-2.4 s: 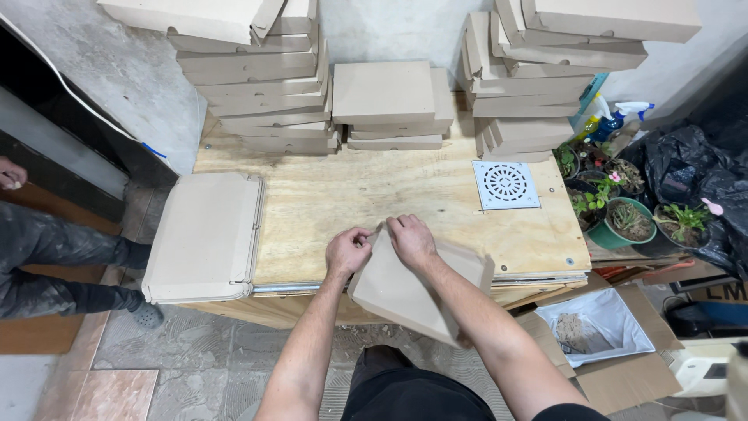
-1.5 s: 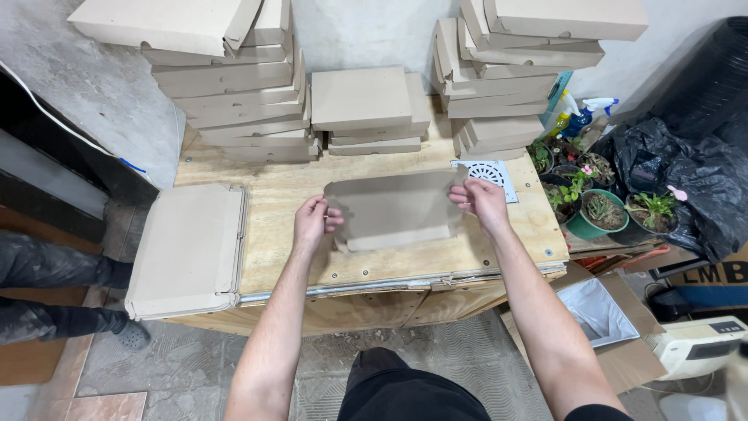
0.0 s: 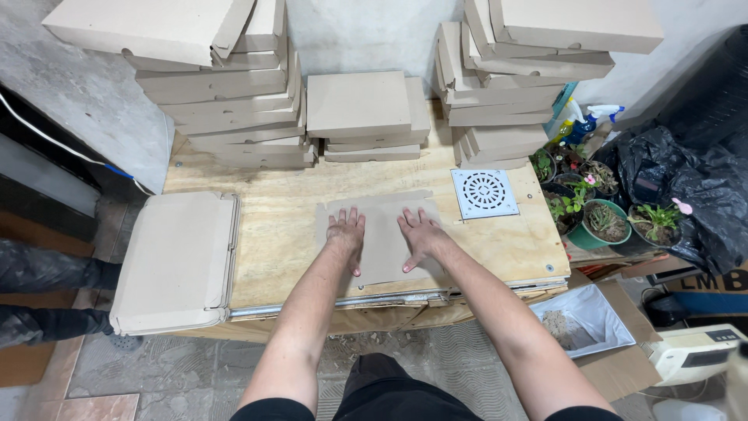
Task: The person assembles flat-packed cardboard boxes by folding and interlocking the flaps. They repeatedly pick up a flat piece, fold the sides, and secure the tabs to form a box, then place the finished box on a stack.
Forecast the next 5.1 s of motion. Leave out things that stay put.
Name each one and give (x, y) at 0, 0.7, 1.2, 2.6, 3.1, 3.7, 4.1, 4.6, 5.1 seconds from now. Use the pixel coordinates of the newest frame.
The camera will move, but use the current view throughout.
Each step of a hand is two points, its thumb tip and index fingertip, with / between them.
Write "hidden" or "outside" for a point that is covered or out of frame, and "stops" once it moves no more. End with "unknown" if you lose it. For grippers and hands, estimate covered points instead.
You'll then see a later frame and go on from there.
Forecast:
flattened brown cardboard box half: (381, 240) (382, 237) (383, 238) (335, 210) (215, 237) (182, 254) (177, 256) stops
left hand: (352, 276)/(362, 218) (354, 274)/(368, 215) (361, 278)/(364, 220) (297, 198)/(292, 196) (174, 241)/(169, 240) (137, 260)/(124, 264) (133, 263)/(131, 257) (272, 229)/(265, 212) (328, 229)/(320, 214)
right hand: (402, 273)/(401, 220) (388, 273)/(371, 216) (387, 274)/(387, 215) (379, 180)/(390, 170) (249, 228)/(256, 226) (220, 238)/(237, 241) (212, 248)/(228, 241) (302, 229)/(306, 227) (371, 180)/(370, 180)

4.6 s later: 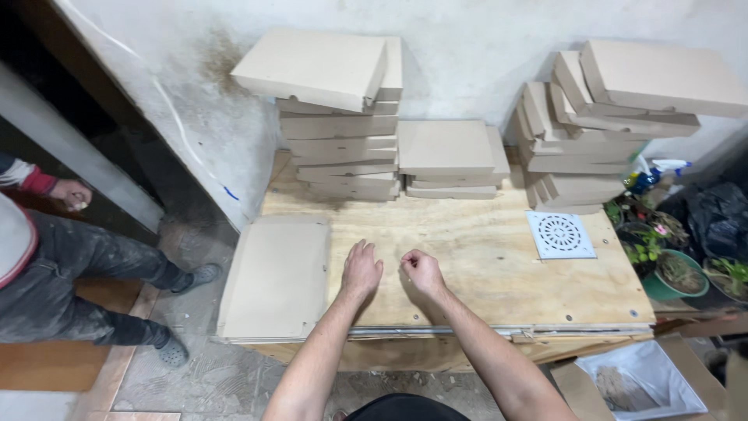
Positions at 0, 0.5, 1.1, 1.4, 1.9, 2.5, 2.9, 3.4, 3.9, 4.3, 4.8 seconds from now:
brown cardboard box lid: (445, 146) (445, 146) (450, 144) (450, 144) (470, 161) (452, 233) (447, 258) (457, 260) (474, 247) (479, 210) (469, 194)
brown cardboard box base tray: hidden hidden hidden hidden hidden hidden hidden hidden (543, 275) (543, 275) (499, 267)
left hand: (379, 261)/(370, 244) (429, 265)/(419, 249) (436, 270)/(429, 255) (438, 272)/(430, 257) (436, 274)/(429, 259) (417, 260)/(402, 253) (410, 280)/(395, 274) (420, 281)/(404, 280) (440, 263)/(425, 269) (436, 217)/(420, 224) (421, 265)/(408, 257)
right hand: (401, 262)/(402, 261) (464, 220)/(462, 220) (463, 167)/(460, 177) (465, 160)/(462, 172) (490, 188)/(487, 197) (484, 256)/(486, 261) (490, 269)/(502, 272) (501, 270)/(513, 275) (522, 256)/(527, 264) (536, 213)/(537, 211) (524, 266)/(527, 255)

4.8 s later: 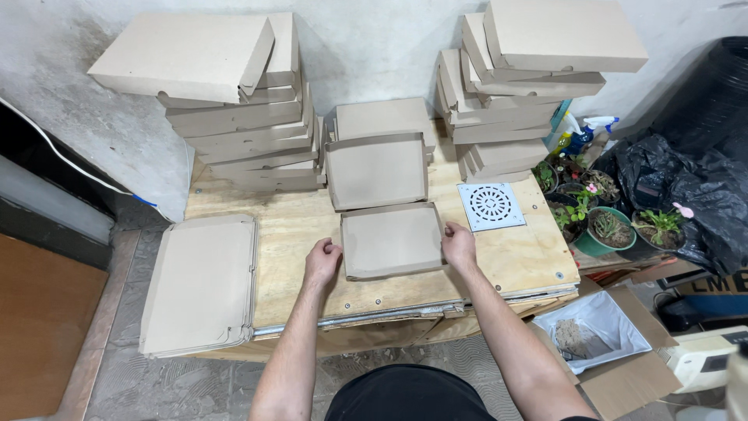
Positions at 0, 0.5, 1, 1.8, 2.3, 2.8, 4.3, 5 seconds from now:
brown cardboard box base tray: (392, 241) (391, 254) (401, 254) (381, 282) (382, 285) (378, 287) (387, 311) (391, 313)
left hand: (340, 245)/(330, 238) (366, 247)/(358, 229) (402, 245)/(395, 222) (402, 278)/(409, 236) (399, 277)/(409, 240) (400, 274)/(410, 243) (361, 268)/(362, 259) (378, 267)/(387, 242)
right hand: (443, 235)/(447, 223) (442, 243)/(440, 236) (454, 250)/(453, 242) (416, 255)/(412, 238) (418, 255)/(414, 238) (417, 255)/(411, 238) (413, 246)/(410, 239) (405, 258)/(395, 239)

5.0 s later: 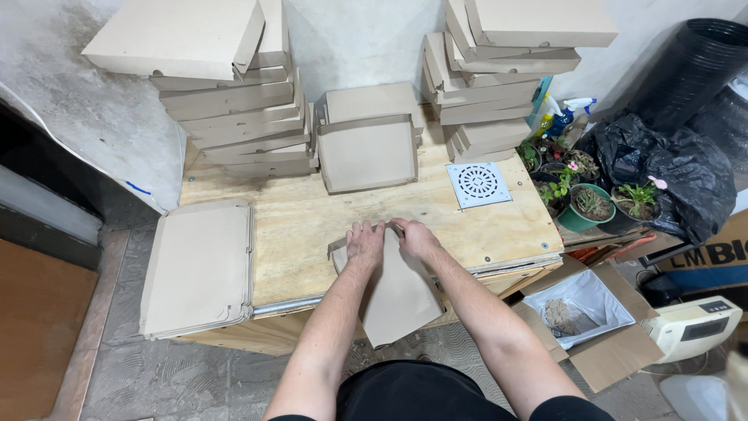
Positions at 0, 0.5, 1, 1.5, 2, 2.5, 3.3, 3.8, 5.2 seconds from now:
brown cardboard box base tray: (390, 282) (390, 284) (394, 285) (406, 286) (399, 257) (395, 262) (392, 259) (395, 262) (395, 245)
left hand: (375, 247)/(383, 223) (374, 244)/(384, 226) (370, 238)/(377, 229) (385, 231)/(383, 231) (358, 233)/(357, 235) (375, 235)/(377, 235) (416, 225)/(422, 213) (416, 230)/(422, 218) (335, 248)/(334, 250)
right hand: (401, 238)/(390, 220) (397, 238)/(388, 222) (405, 240)/(401, 216) (397, 238)/(393, 232) (411, 235)/(408, 229) (419, 229)/(418, 228) (428, 224)/(428, 224) (429, 224)/(424, 216) (447, 224)/(445, 221)

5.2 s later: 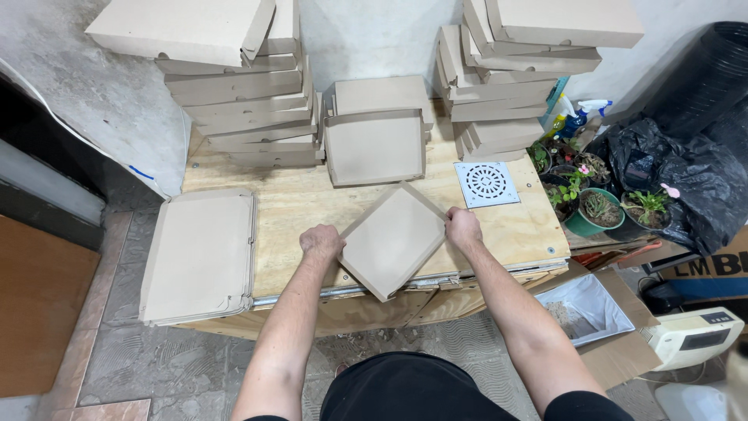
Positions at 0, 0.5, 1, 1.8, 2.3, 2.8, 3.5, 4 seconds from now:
brown cardboard box base tray: (393, 241) (389, 285) (386, 288) (390, 260) (397, 179) (392, 211) (383, 245) (381, 249)
left hand: (331, 242)/(331, 243) (382, 250)/(387, 222) (389, 241)/(395, 229) (342, 221)/(346, 224) (333, 172)/(345, 179) (362, 250)/(362, 231) (365, 270)/(349, 244) (359, 277)/(344, 249)
right hand: (446, 222)/(444, 219) (411, 228)/(409, 225) (409, 227)/(412, 228) (426, 203)/(426, 205) (465, 160)/(457, 163) (430, 221)/(432, 213) (408, 264)/(412, 233) (407, 265)/(411, 235)

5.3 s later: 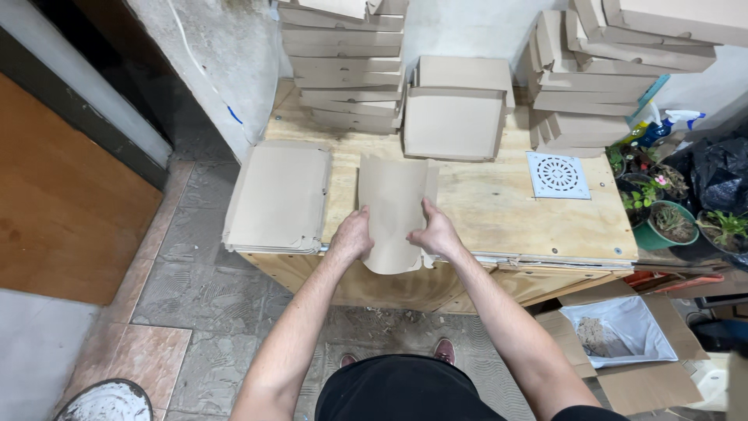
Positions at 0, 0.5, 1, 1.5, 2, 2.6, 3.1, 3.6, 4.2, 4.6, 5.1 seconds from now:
brown cardboard box lid: (453, 125) (453, 125) (453, 125) (453, 125) (453, 125) (453, 125) (464, 121) (454, 153) (461, 236) (469, 240) (475, 242)
brown cardboard box base tray: (395, 213) (299, 194) (277, 195) (281, 195) (278, 192) (286, 195) stops
left hand: (374, 245)/(367, 207) (275, 224)/(265, 198) (252, 219)/(236, 196) (265, 217)/(244, 199) (280, 201)/(272, 190) (404, 144)/(401, 150) (418, 111)/(408, 125) (404, 137)/(402, 152) (426, 188)/(423, 179) (429, 197)/(431, 193) (431, 200)/(433, 201)
right hand: (407, 240)/(422, 202) (330, 221)/(338, 193) (310, 221)/(322, 197) (304, 225)/(320, 203) (327, 221)/(330, 215) (479, 164)/(476, 165) (524, 120)/(520, 127) (504, 154)/(507, 146) (468, 185)/(464, 189) (445, 203)/(441, 195) (450, 207)/(443, 197)

